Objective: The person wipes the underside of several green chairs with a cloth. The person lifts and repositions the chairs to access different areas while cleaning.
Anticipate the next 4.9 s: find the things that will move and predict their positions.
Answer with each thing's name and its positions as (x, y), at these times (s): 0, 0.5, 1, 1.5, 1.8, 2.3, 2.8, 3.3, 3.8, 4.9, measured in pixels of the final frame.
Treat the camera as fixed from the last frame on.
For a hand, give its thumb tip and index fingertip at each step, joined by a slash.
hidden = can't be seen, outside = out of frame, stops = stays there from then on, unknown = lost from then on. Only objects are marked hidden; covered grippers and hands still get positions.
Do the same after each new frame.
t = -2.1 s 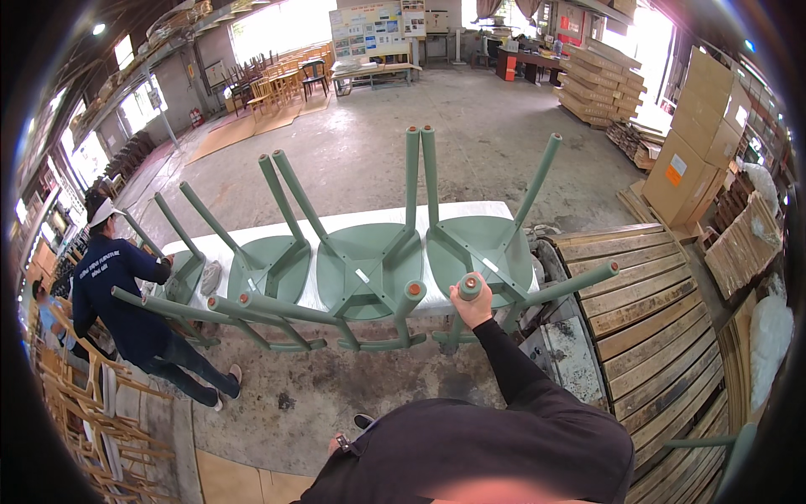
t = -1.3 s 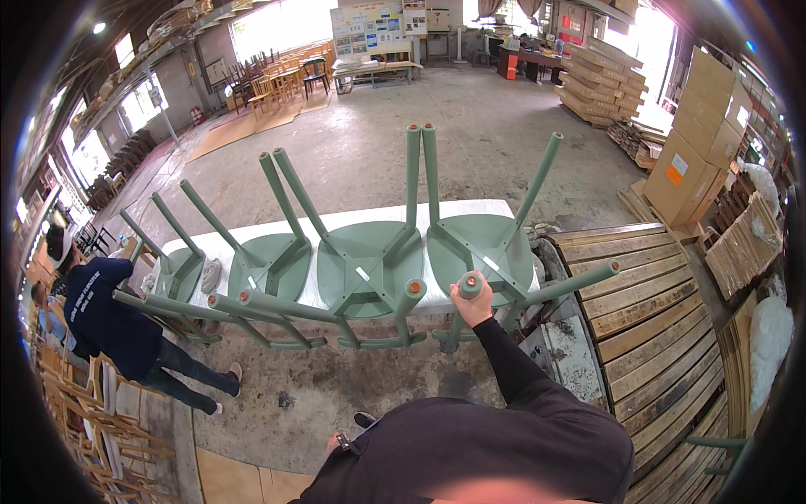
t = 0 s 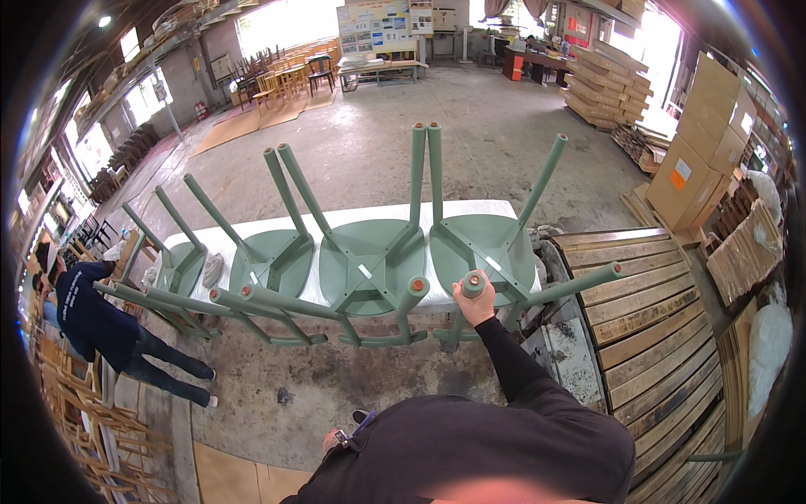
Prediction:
green chair: (482, 257) (481, 256) (477, 257) (476, 259) (476, 259) (467, 258) (439, 253) stops
left hand: (351, 434)/(340, 432) (352, 435)/(339, 432) (352, 437)/(336, 432) (351, 441)/(338, 434) (349, 438)/(340, 433) (339, 418)/(333, 414) (332, 353)/(332, 348) (260, 278)/(255, 267) (277, 283)/(274, 278) (280, 281)/(274, 282)
right hand: (452, 284)/(465, 279) (452, 283)/(464, 279) (452, 283)/(464, 277) (452, 284)/(465, 279) (453, 284)/(465, 278) (458, 285)/(469, 282) (460, 281)/(469, 274) (466, 285)/(475, 283) stops

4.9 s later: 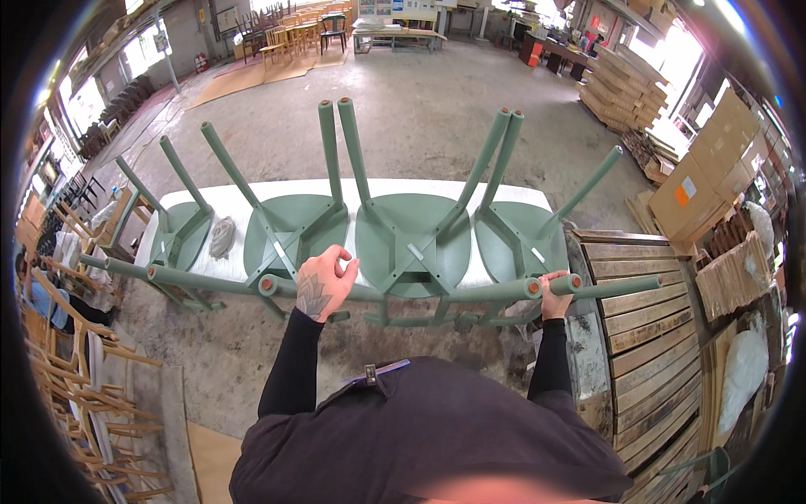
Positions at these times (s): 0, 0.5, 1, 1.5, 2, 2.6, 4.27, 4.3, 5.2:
green chair: (520, 243) (522, 245) (520, 244) (520, 243) (525, 245) (524, 243) (524, 243) (526, 242) (551, 241)
left hand: (355, 263)/(346, 262) (353, 260)/(347, 262) (354, 258)/(348, 261) (361, 260)/(349, 262) (361, 263)/(348, 263) (356, 259)/(344, 260) (352, 257)/(340, 261) (352, 256)/(340, 259) (338, 249)/(320, 248)

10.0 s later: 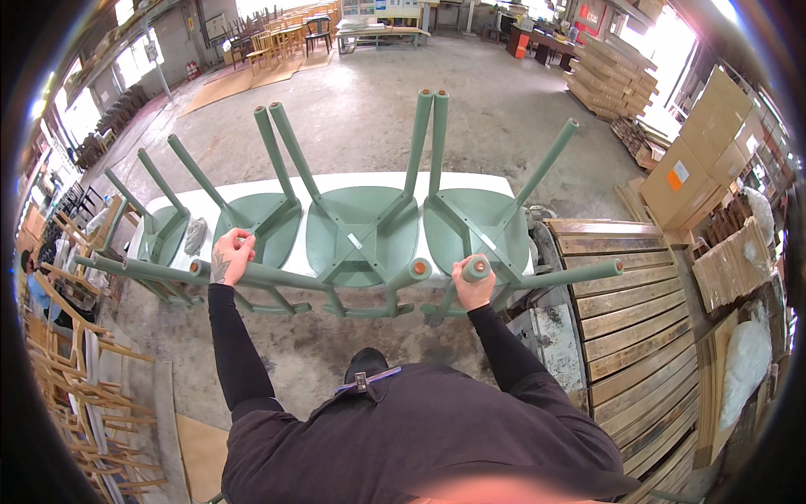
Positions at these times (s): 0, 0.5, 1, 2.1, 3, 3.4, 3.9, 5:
left hand: (252, 236)/(250, 239) (252, 236)/(250, 239) (254, 238)/(252, 241) (266, 248)/(266, 243) (262, 245)/(265, 244) (263, 244)/(265, 243) (264, 242)/(265, 241) (263, 242)/(260, 239)

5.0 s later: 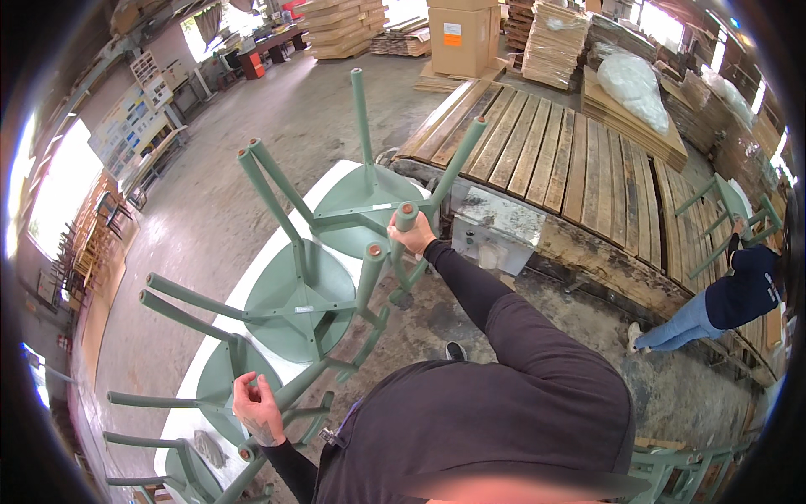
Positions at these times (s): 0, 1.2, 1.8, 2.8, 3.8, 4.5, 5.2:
green chair: (368, 208) (370, 209) (388, 212) (387, 203) (404, 173) (378, 158) (388, 131)
left hand: (260, 379)/(255, 380) (258, 378)/(255, 377) (252, 378)/(250, 378) (322, 350)/(320, 346) (396, 178)/(390, 180) (390, 211)/(365, 224) (362, 270)/(364, 262)
right hand: (386, 229)/(392, 226) (386, 228)/(391, 225) (381, 227)/(388, 220) (394, 248)/(396, 217) (491, 249)/(485, 238) (386, 164)/(392, 163) (398, 93)/(400, 97)

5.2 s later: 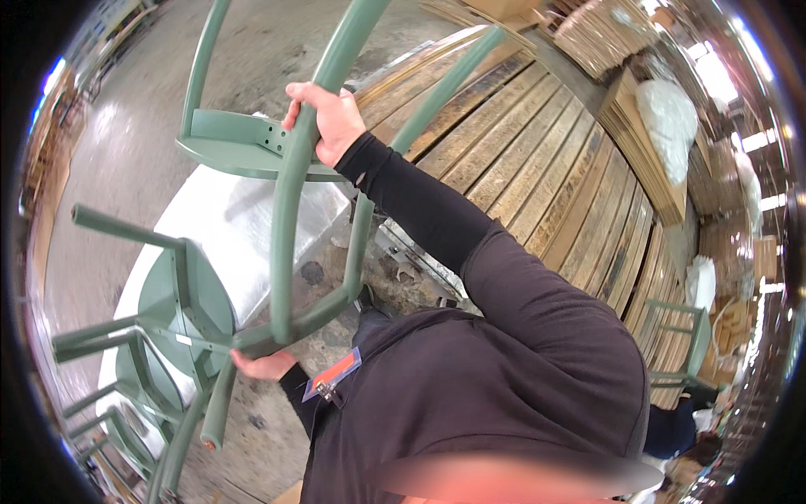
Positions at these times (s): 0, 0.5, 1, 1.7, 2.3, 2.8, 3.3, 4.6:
green chair: (271, 151) (540, 93) (633, 102) (634, 106) (622, 91) stops
left hand: (228, 354)/(233, 334) (292, 18)/outside (695, 121)/(695, 101) (692, 125)/(694, 112) (681, 154)/(696, 144) (362, 401)/(351, 405) (411, 409)/(403, 405) (179, 417)/(203, 420)
right hand: (293, 87)/(296, 96) (588, 125)/(584, 131) (568, 152)/(566, 145) (570, 142)/(568, 137) (595, 165)/(581, 151) (532, 281)/(534, 280) (376, 286)/(376, 279) (233, 342)/(242, 350)

